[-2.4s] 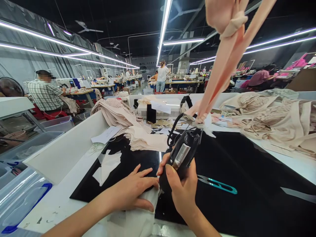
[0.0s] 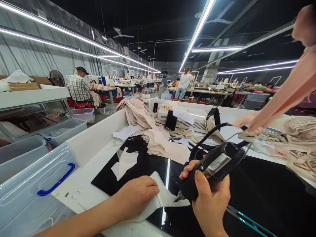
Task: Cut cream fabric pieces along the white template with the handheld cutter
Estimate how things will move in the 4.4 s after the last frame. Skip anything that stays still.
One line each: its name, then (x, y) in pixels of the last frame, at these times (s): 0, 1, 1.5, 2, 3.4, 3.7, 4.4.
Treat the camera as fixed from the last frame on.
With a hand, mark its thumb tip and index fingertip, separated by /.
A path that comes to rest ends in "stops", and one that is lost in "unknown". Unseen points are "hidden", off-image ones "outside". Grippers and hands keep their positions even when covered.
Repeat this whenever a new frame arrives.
black handheld electric cutter: (213, 168) (236, 193) (238, 195) (231, 181) (205, 163) (201, 163) (210, 167)
cream fabric piece: (154, 199) (151, 210) (151, 213) (153, 213) (153, 214) (151, 213) (160, 214)
left hand: (153, 192)/(160, 196) (157, 190)/(164, 189) (158, 191)/(164, 194) (158, 193)/(165, 197) (156, 194)/(165, 198) (156, 193)/(165, 197) (161, 206)/(167, 209)
right hand: (195, 167)/(203, 163) (212, 189)/(219, 175) (229, 193)/(214, 190) (207, 178)/(215, 164) (186, 163)/(194, 157) (185, 161)/(193, 155) (189, 169)/(197, 163)

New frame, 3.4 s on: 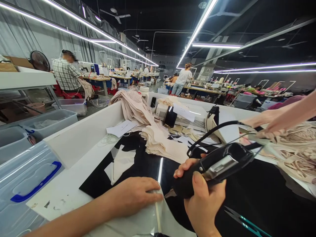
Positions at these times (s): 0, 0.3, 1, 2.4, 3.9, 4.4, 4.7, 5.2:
black handheld electric cutter: (215, 169) (211, 169) (225, 176) (263, 207) (234, 182) (305, 174) stops
cream fabric piece: (151, 219) (149, 219) (161, 222) (147, 199) (156, 218) (160, 211) (163, 208) (171, 145)
left hand: (154, 197)/(163, 200) (153, 196)/(163, 199) (159, 211)/(166, 214) (161, 219)/(169, 226) (162, 209)/(167, 210) (160, 190)/(159, 195) (173, 171)/(175, 169) (159, 125)/(162, 125)
right hand: (193, 168)/(201, 161) (191, 166)/(201, 159) (197, 176)/(206, 169) (221, 201)/(232, 187) (205, 178)/(215, 169) (246, 204)/(264, 200) unknown

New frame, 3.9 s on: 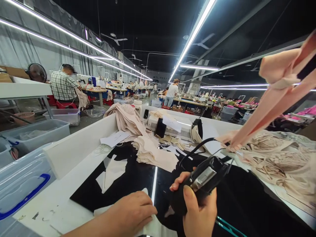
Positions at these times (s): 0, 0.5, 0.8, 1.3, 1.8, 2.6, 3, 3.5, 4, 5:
black handheld electric cutter: (202, 181) (253, 184) stops
cream fabric piece: (143, 223) (147, 215) (149, 210) (159, 154) (159, 153) (156, 155) (159, 158) stops
cream fabric piece: (112, 172) (112, 172) (112, 172) (112, 172) (112, 172) (110, 174) (108, 174) (125, 199) (139, 196) (131, 207)
left hand: (152, 218)/(156, 218) (150, 198)/(148, 204) (160, 178)/(163, 176) (150, 136)/(152, 135) (153, 140)/(152, 137) (116, 164)/(111, 164) (119, 158)/(117, 159) (133, 173)/(132, 172) (141, 178)/(144, 189) (145, 176)/(143, 180)
right hand: (184, 180)/(192, 173) (219, 203)/(232, 199) unknown

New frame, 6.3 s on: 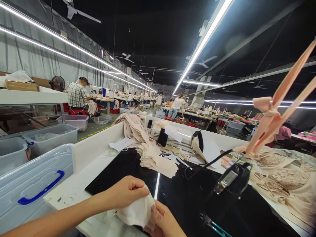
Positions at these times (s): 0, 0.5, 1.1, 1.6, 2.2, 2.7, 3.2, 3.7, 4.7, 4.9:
black handheld electric cutter: (232, 181) (232, 181) (232, 181) (232, 181) (232, 181) (232, 181) (232, 181) (218, 181) (166, 169) (166, 169)
cream fabric piece: (137, 210) (137, 215) (143, 206) (142, 202) (141, 199) (141, 200) (136, 201) (133, 198) stops
left hand: (150, 191)/(135, 196) (121, 218)/(113, 212) (143, 207)/(147, 207) (144, 213)/(151, 206) (144, 212)/(151, 202) (145, 213)/(151, 202) (148, 223)/(150, 218) (154, 234)/(149, 233) (155, 230)/(155, 233) (152, 226)/(155, 228)
right hand: (151, 206)/(142, 207) (161, 199)/(157, 202) (151, 191)/(155, 195) (152, 215)/(151, 212) (152, 217)/(148, 218) (155, 224)/(148, 222) unknown

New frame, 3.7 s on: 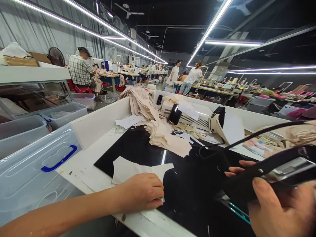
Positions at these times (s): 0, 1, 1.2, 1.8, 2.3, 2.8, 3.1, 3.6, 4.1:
black handheld electric cutter: (276, 178) (211, 171) (211, 171) (211, 170) (210, 170) (209, 170) (209, 170) (206, 171) (230, 180)
cream fabric piece: (142, 172) (142, 173) (142, 172) (142, 173) (142, 173) (142, 173) (142, 173) (142, 173) (141, 182)
left hand: (163, 203)/(159, 202) (165, 202)/(164, 204) (161, 199)/(165, 200) (160, 204)/(163, 203) (159, 203)/(162, 203) (160, 203)/(164, 203) (159, 204)/(164, 203) (159, 204)/(164, 201) (151, 224)/(159, 224)
right hand: (249, 172)/(266, 166) (196, 180)/(205, 165) (196, 180)/(204, 164) (195, 178)/(205, 164) (197, 176)/(208, 163) (194, 176)/(205, 164) (194, 175)/(205, 163) (190, 175)/(201, 163) (203, 178)/(212, 165)

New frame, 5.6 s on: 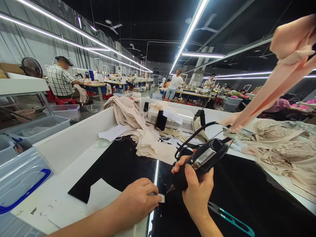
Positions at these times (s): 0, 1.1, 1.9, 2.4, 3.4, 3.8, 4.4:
black handheld electric cutter: (201, 162) (201, 168) (209, 177) (213, 178) (212, 175) (212, 174) (210, 173)
left hand: (159, 199)/(162, 202) (162, 205)/(161, 208) (159, 212)/(161, 210) (161, 211)/(160, 213) (159, 210)/(159, 214) (159, 209)/(159, 214) (160, 211)/(163, 212)
right hand: (185, 161)/(192, 156) (186, 167)/(193, 158) (190, 179)/(196, 168) (191, 178)/(199, 167) (192, 175)/(201, 164) (190, 173)/(201, 163) (189, 172)/(200, 162)

